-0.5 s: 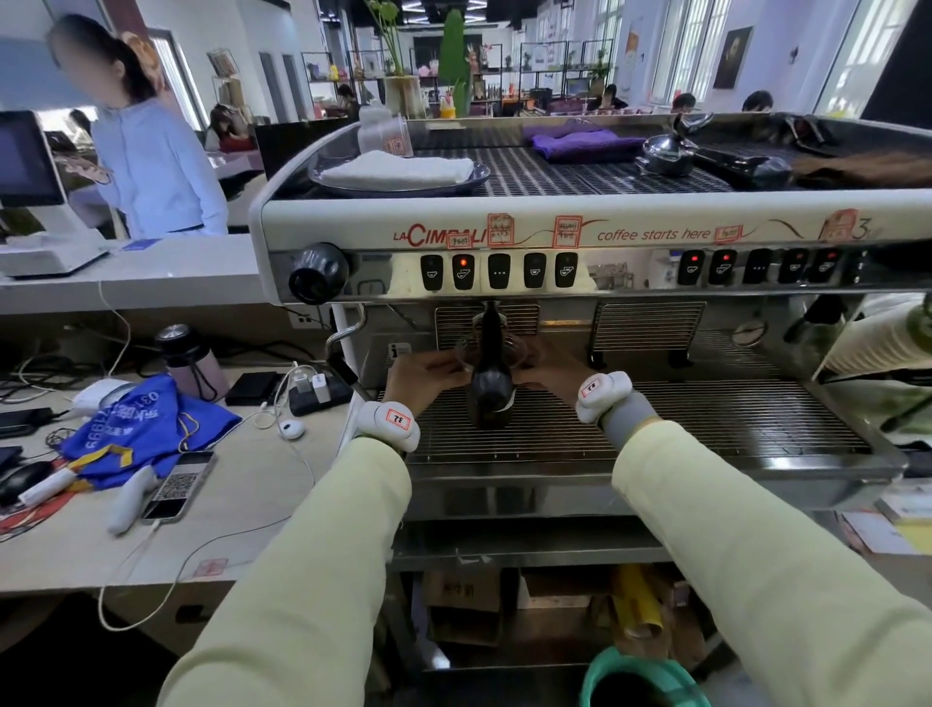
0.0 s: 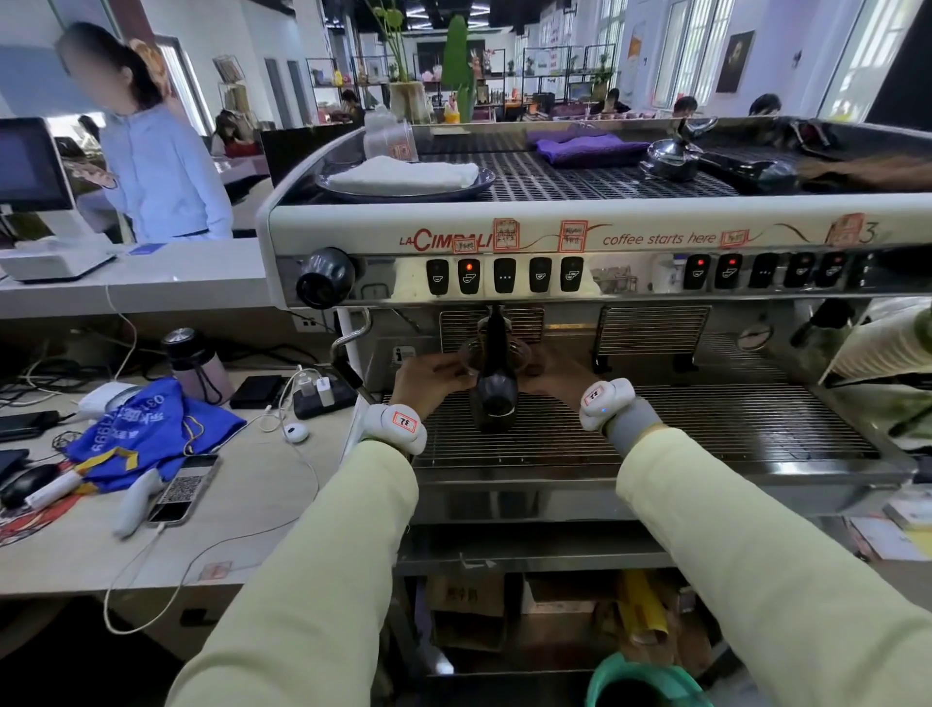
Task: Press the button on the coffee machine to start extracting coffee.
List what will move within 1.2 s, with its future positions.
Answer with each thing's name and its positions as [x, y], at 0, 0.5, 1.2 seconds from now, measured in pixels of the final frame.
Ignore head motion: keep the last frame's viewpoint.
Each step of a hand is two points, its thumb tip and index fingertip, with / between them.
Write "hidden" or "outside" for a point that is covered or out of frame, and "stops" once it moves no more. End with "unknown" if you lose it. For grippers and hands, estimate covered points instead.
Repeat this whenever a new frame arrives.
right hand: [504, 390]/[504, 379] [503, 394]/[512, 358] [510, 387]/[508, 366]

